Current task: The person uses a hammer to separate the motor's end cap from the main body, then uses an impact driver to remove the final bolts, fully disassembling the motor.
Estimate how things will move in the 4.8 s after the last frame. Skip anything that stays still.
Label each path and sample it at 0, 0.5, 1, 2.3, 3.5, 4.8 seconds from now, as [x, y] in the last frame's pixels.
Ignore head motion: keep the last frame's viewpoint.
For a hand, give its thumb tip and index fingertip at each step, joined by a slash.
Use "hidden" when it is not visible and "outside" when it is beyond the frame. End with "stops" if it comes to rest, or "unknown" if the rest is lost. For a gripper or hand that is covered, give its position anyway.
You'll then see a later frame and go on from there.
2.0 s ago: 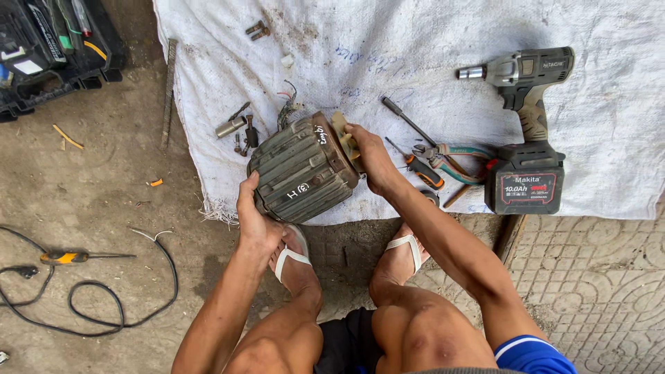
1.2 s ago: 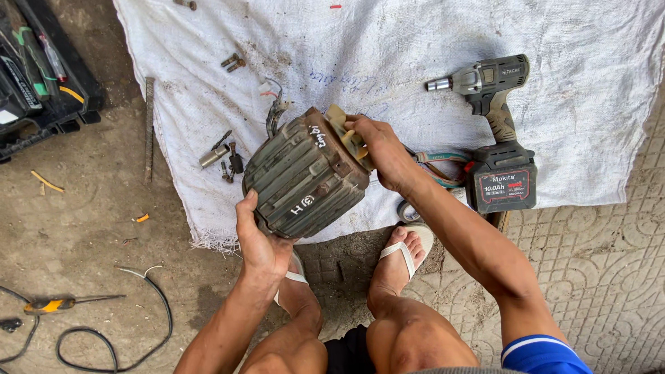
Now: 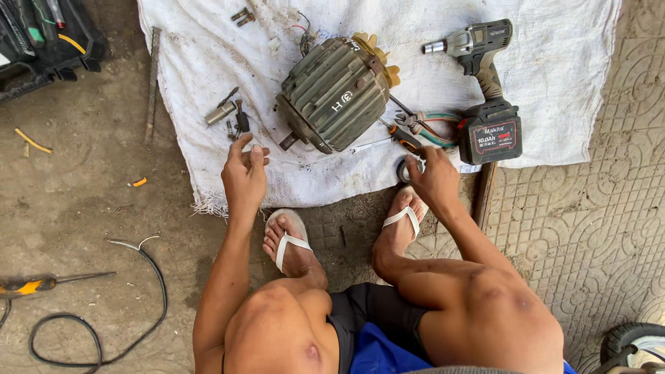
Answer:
wooden-handled hammer: [484, 187] [484, 187] [484, 187] [539, 201] [334, 183] [328, 191]
left hand: [257, 147]/[250, 135] [290, 145]/[285, 132] [332, 156]/[273, 96] [331, 140]/[291, 66] [311, 150]/[271, 106] [324, 146]/[276, 74]
right hand: [408, 159]/[418, 152] [382, 171]/[404, 142] [402, 141]/[418, 126] [513, 200]/[523, 208] [356, 210]/[357, 186] [354, 213]/[355, 190]

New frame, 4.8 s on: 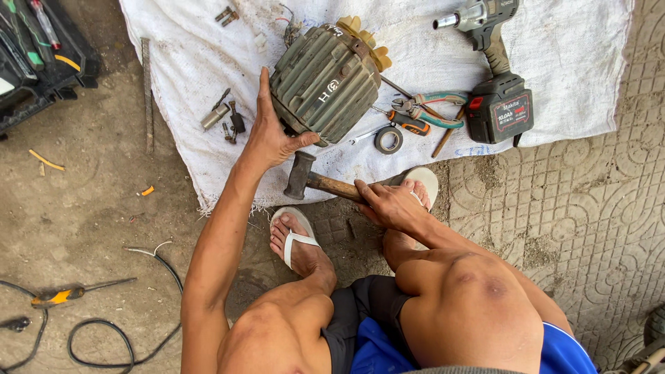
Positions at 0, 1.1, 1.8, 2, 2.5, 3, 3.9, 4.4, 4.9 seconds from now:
green finned electric motor: [325, 84] [334, 83] [336, 83] [335, 81] [337, 81] [336, 81] [308, 83] [316, 63] [310, 74]
wooden-handled hammer: [330, 185] [334, 202] [341, 183] [343, 180] [343, 189] [349, 174] [378, 154] [227, 127] [208, 132]
left hand: [317, 139]/[262, 71] [325, 126]/[274, 66] [324, 127]/[273, 67] [322, 127]/[270, 70] [324, 128]/[273, 71] [324, 127]/[273, 72] [341, 144]/[293, 123] [334, 140]/[307, 127] [328, 141]/[306, 126]
right hand: [360, 205]/[359, 181] [362, 215]/[351, 193] [365, 208]/[362, 184] [367, 203]/[364, 178] [367, 205]/[360, 184] [374, 195]/[369, 172] [416, 186]/[419, 155] [262, 125]/[261, 129] [246, 132]/[258, 127]

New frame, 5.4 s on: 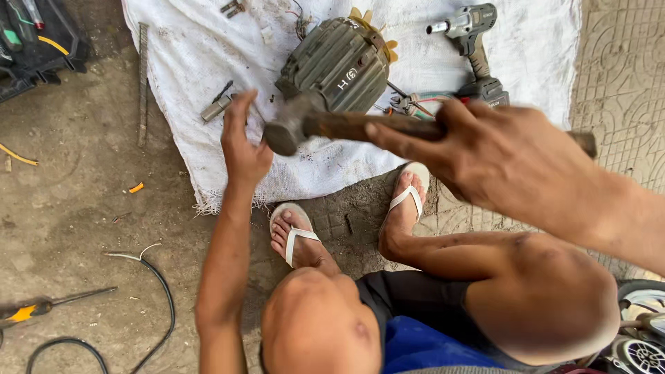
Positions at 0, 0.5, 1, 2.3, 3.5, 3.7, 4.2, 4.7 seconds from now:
green finned electric motor: [337, 69] [371, 70] [364, 70] [344, 75] stops
wooden-handled hammer: [400, 128] [358, 165] [403, 189] [478, 193] stops
cordless impact driver: [476, 57] [476, 57] [476, 57] [532, 96] [340, 210] [339, 209] [331, 211] [331, 212]
left hand: [276, 121]/[252, 91] [309, 67]/[372, 59] [306, 118]/[375, 61] [235, 94]/[223, 92] [311, 141]/[316, 146] [313, 139]/[315, 145] [322, 142]/[326, 149] [304, 128]/[314, 143]
right hand: [446, 145]/[374, 128] [374, 181]/[348, 162] [427, 201]/[399, 191] [508, 91]/[535, 49] [340, 205]/[332, 186] [340, 207]/[338, 179] [312, 218]/[322, 192] [322, 214]/[323, 192]

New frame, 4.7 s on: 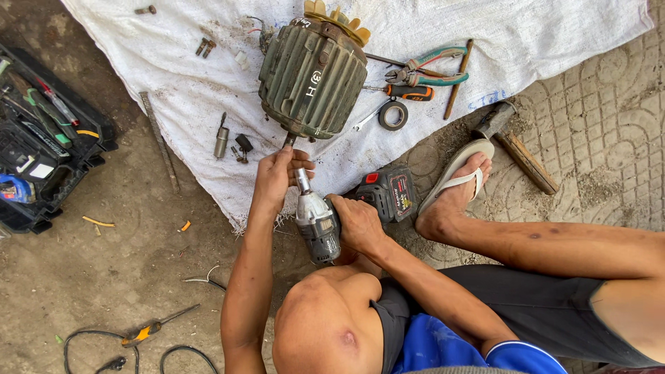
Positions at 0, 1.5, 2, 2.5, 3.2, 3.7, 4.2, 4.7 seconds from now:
cordless impact driver: [348, 212] [339, 210] [324, 211] [320, 208] [318, 202] [317, 202] [330, 213] [363, 215]
small steel bolt: [294, 161] [290, 158] [286, 148] [292, 137] hidden hidden hidden hidden
left hand: [289, 145]/[307, 154] [293, 162]/[296, 163] [287, 149]/[290, 148] [299, 137]/[301, 140] [298, 172]/[279, 161] [295, 170]/[278, 160] [233, 143]/[234, 143] [210, 52]/[199, 39]
right hand: [334, 218]/[329, 198] [324, 228]/[318, 196] [307, 227]/[304, 189] [303, 220]/[307, 184] [293, 213]/[305, 187] [289, 214]/[303, 190] [307, 226]/[317, 195] [342, 228]/[344, 196]

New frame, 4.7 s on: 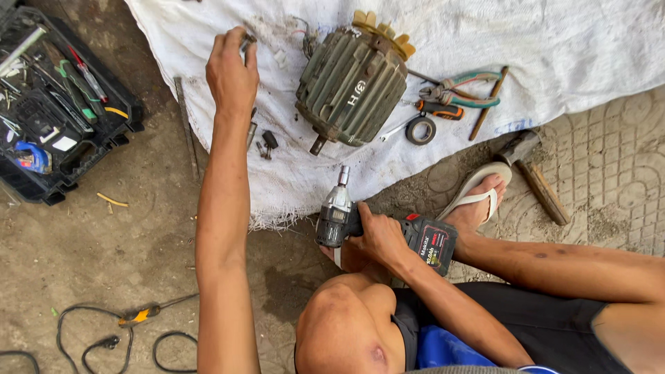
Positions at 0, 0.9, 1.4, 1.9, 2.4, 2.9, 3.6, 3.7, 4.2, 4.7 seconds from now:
cordless impact driver: [376, 229] [374, 234] [377, 233] [376, 234] [376, 226] [367, 220] [366, 212] stops
small steel bolt: [266, 156] [266, 156] [309, 168] [337, 171] [344, 163] hidden hidden hidden hidden hidden
left hand: [253, 46]/[246, 32] [265, 170]/[258, 163] [311, 176]/[308, 174] [339, 180]/[337, 179] [350, 163]/[343, 171] [357, 150]/[358, 154] [345, 170]/[341, 161] [346, 171]/[341, 162] [346, 166]/[342, 161] [346, 165]/[341, 161]
right hand: [354, 238]/[360, 206] [350, 248]/[354, 212] [354, 246]/[361, 209] [354, 248]/[356, 212] [352, 237]/[357, 201] [339, 223]/[353, 194] [339, 214]/[351, 195] stops

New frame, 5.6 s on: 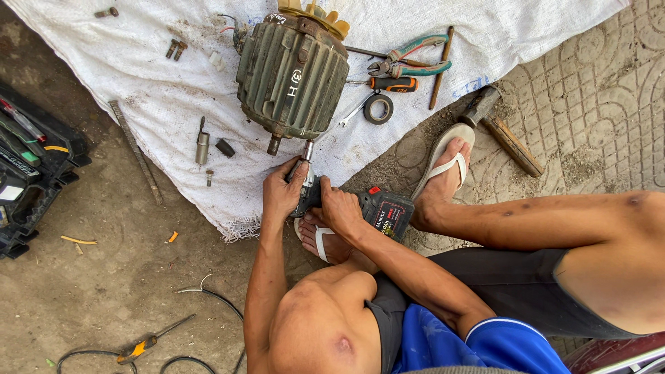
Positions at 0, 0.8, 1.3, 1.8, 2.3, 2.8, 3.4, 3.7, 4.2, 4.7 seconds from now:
left hand: [307, 161]/[303, 156] [310, 144]/[309, 151] [318, 153]/[303, 152] [317, 152]/[302, 152] [320, 150]/[304, 144] [319, 148]/[302, 141] [320, 149]/[301, 141] [321, 148]/[302, 141] [321, 147]/[302, 139] [306, 160]/[299, 159]

